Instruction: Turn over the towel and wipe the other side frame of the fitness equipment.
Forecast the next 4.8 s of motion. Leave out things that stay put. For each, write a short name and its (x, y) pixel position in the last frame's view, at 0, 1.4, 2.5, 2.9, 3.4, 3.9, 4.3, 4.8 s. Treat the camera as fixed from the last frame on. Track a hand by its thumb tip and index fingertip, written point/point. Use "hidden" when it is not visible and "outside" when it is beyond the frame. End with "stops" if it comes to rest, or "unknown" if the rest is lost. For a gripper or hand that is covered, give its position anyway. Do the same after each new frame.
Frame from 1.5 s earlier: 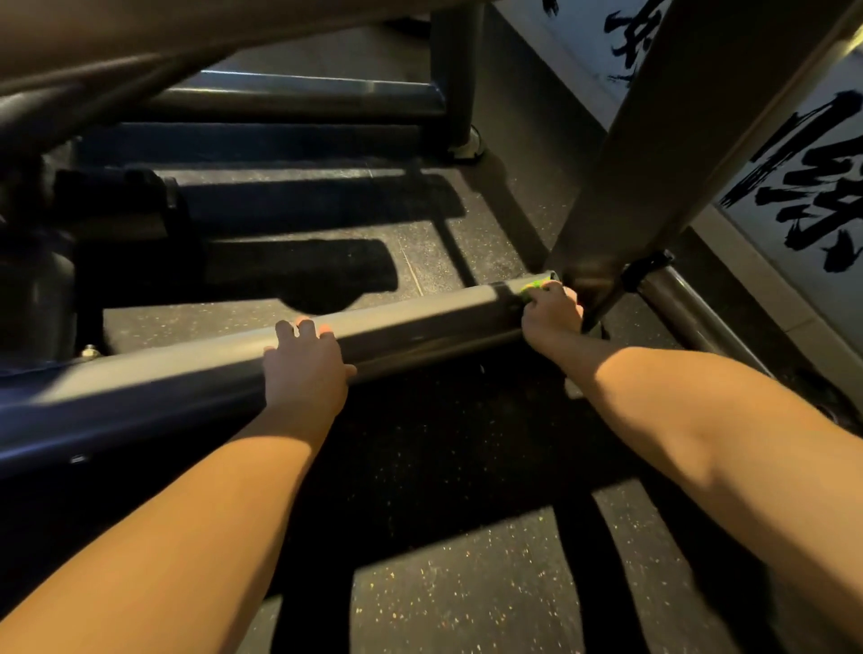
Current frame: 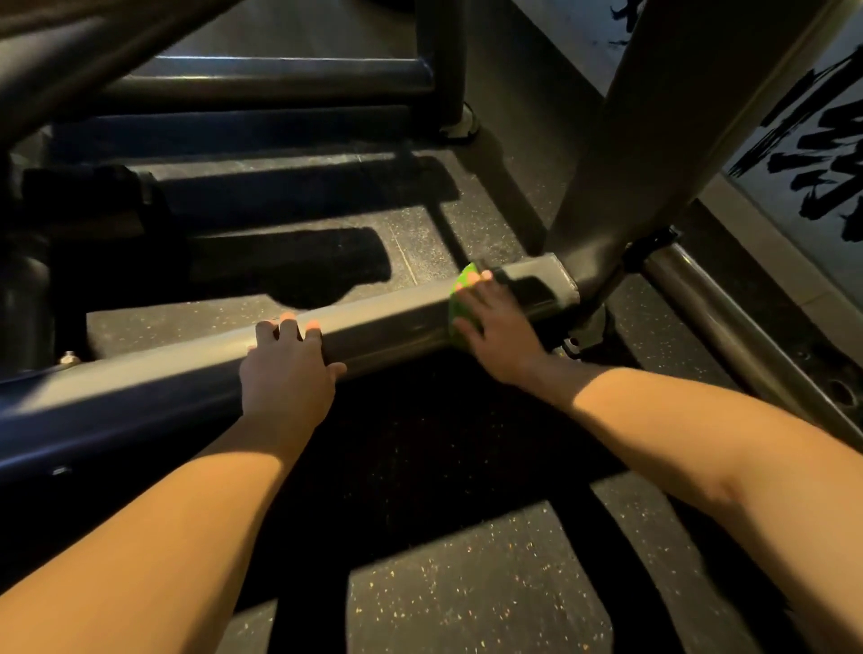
green and black towel: (465, 299) (510, 296) outside outside outside outside outside (206, 381)
left hand: (343, 362)/(313, 326) (342, 365)/(313, 332) outside outside outside outside outside (169, 413)/(152, 417)
right hand: (459, 321)/(459, 292) (503, 299)/(518, 283) outside outside outside outside outside (230, 280)/(262, 289)

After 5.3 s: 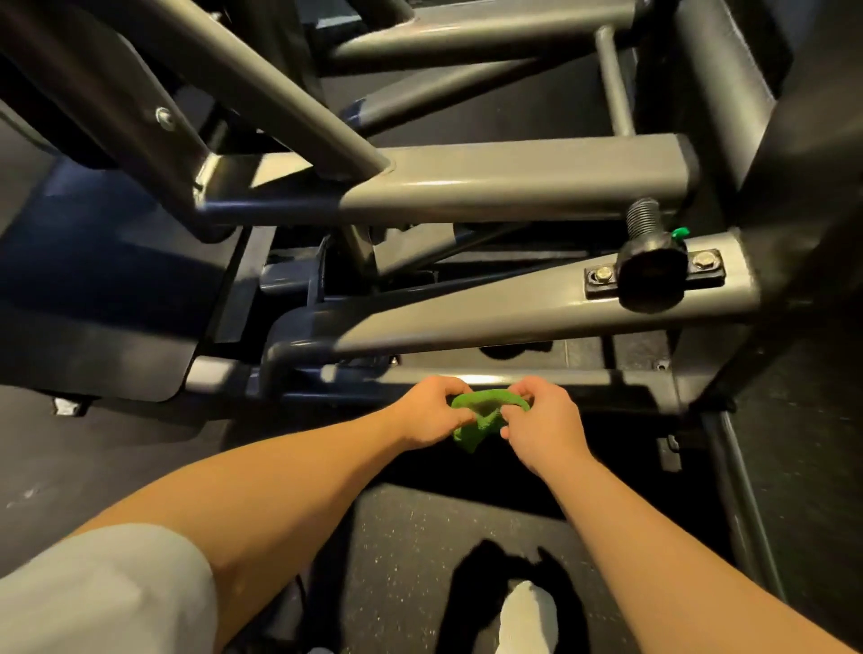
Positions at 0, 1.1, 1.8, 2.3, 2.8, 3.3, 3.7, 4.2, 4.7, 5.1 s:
green and black towel: (485, 415) outside hidden outside outside outside outside outside outside outside
left hand: (473, 416)/(477, 411) outside unknown
right hand: (508, 404)/(505, 397) outside unknown

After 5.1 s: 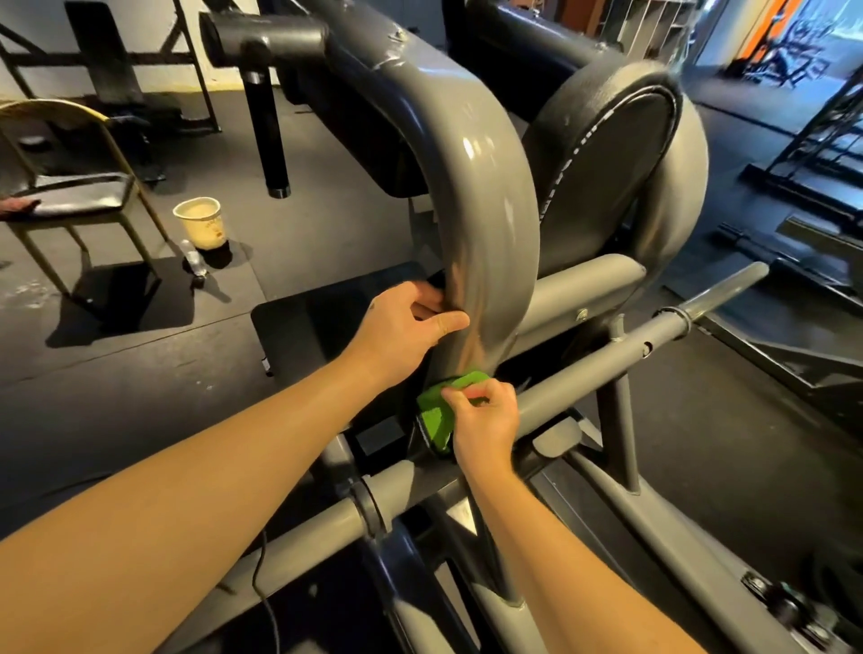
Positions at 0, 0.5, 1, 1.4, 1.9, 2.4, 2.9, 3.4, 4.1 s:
green and black towel: (444, 409) (451, 403) (505, 292) (488, 311) (450, 410) (404, 403) (422, 399) (410, 436) (412, 410)
left hand: (464, 315)/(446, 301) (466, 316)/(445, 302) (462, 318)/(451, 304) (450, 320)/(450, 305) (446, 350)/(437, 340) (401, 395)/(390, 388) (432, 414)/(422, 392) (421, 441)/(413, 429) (416, 415)/(411, 414)
right hand: (448, 388)/(463, 400) (454, 390)/(471, 399) (509, 285)/(513, 287) (501, 296)/(509, 297) (462, 396)/(467, 403) (482, 409)/(488, 394) (453, 395)/(489, 357) (447, 405)/(492, 369) (448, 409)/(487, 373)

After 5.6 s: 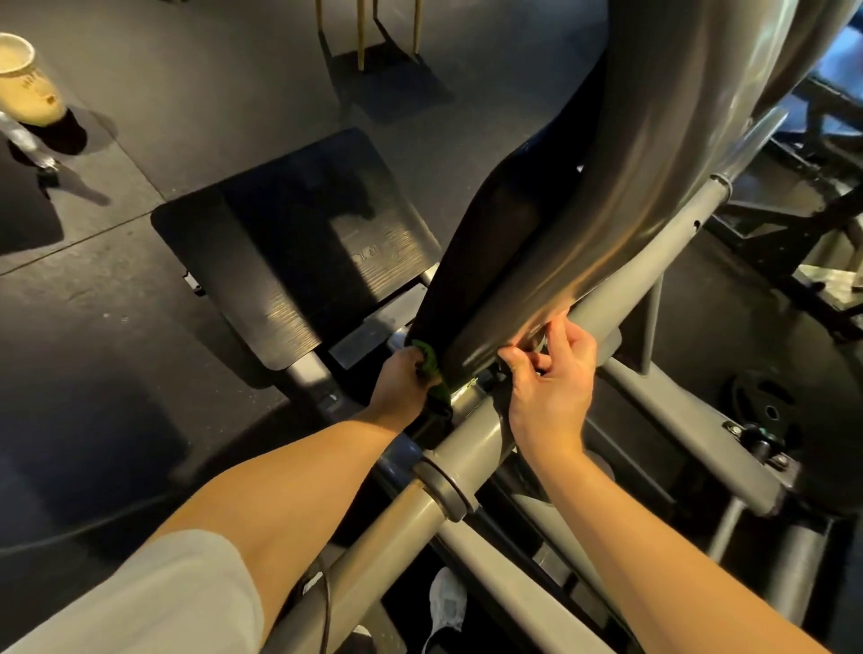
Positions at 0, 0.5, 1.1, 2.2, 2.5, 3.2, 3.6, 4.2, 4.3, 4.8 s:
green and black towel: (430, 369) (436, 378) (485, 309) (601, 309) (787, 83) outside outside (824, 9) (703, 205) (618, 280)
left hand: (432, 375)/(430, 370) (443, 389)/(433, 368) (493, 320)/(477, 303) (685, 108)/(622, 80) (684, 95)/(629, 77) outside outside outside outside outside
right hand: (508, 350)/(555, 302) (504, 350)/(545, 304) (513, 346)/(549, 305) (560, 309)/(607, 303) (797, 35)/outside outside outside (777, 74)/(794, 34) (679, 219)/(705, 205) (651, 245)/(660, 245)

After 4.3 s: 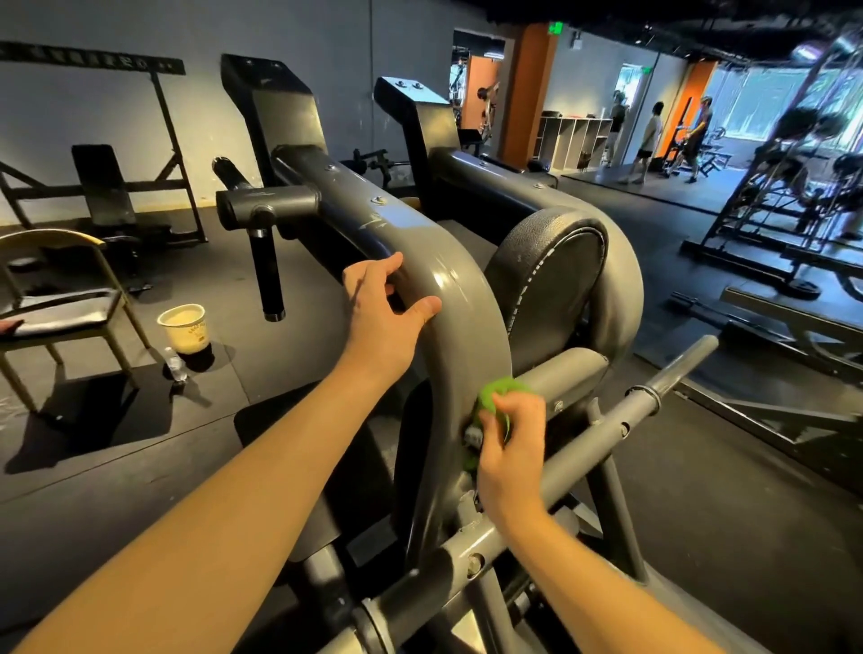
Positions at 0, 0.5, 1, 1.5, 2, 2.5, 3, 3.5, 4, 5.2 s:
green and black towel: (491, 411) (471, 454) (486, 364) (467, 359) (461, 318) (452, 273) (476, 284) (444, 249) (425, 242) (450, 287)
left hand: (433, 305)/(399, 257) (432, 302)/(398, 255) (433, 304)/(397, 257) (421, 293)/(388, 247) (423, 296)/(387, 249) (424, 296)/(386, 252) (424, 294)/(389, 248) (423, 293)/(391, 253) (422, 295)/(391, 258) (399, 303)/(393, 286)
right hand: (486, 418)/(485, 411) (492, 434)/(489, 433) (509, 334)/(503, 332) (464, 383)/(459, 338) (468, 322)/(450, 305) (467, 274)/(447, 257) (490, 282)/(479, 298) (454, 261)/(446, 241) (443, 244)/(441, 217) (438, 340)/(424, 292)

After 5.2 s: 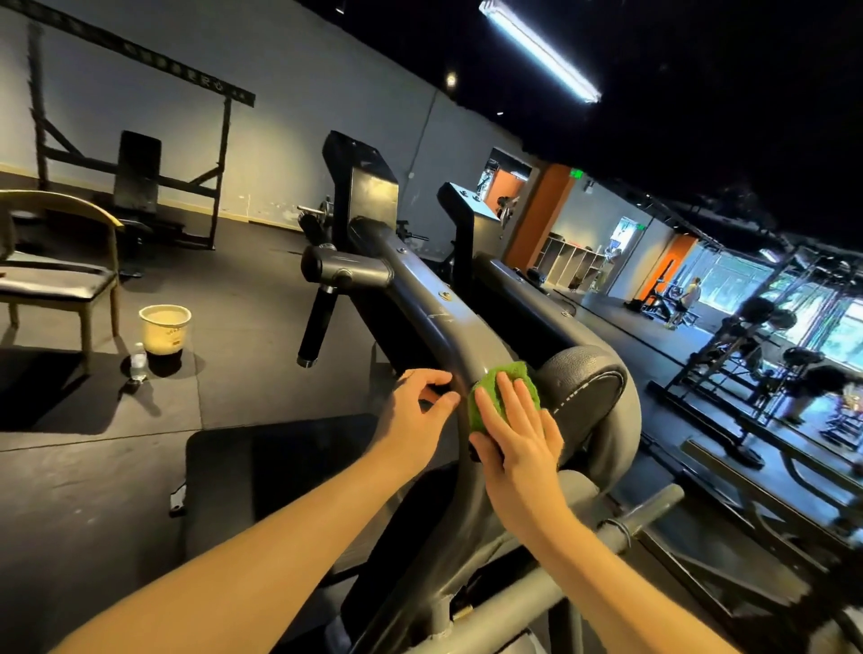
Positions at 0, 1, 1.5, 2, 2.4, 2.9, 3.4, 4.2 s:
green and black towel: (500, 394) (457, 324) (456, 344) (436, 324) (437, 306) (475, 335) (478, 420) outside
left hand: (449, 394)/(451, 378) (347, 288)/(335, 261) (346, 288)/(333, 259) (343, 287)/(331, 256) (345, 288)/(332, 260) (344, 289)/(335, 263) (364, 366)/(361, 332) outside
right hand: (477, 437)/(477, 391) (451, 345)/(444, 320) (454, 384)/(440, 368) (434, 358)/(419, 356) (437, 306)/(436, 291) (485, 322)/(487, 325) (495, 423)/(463, 429) (127, 633)/outside

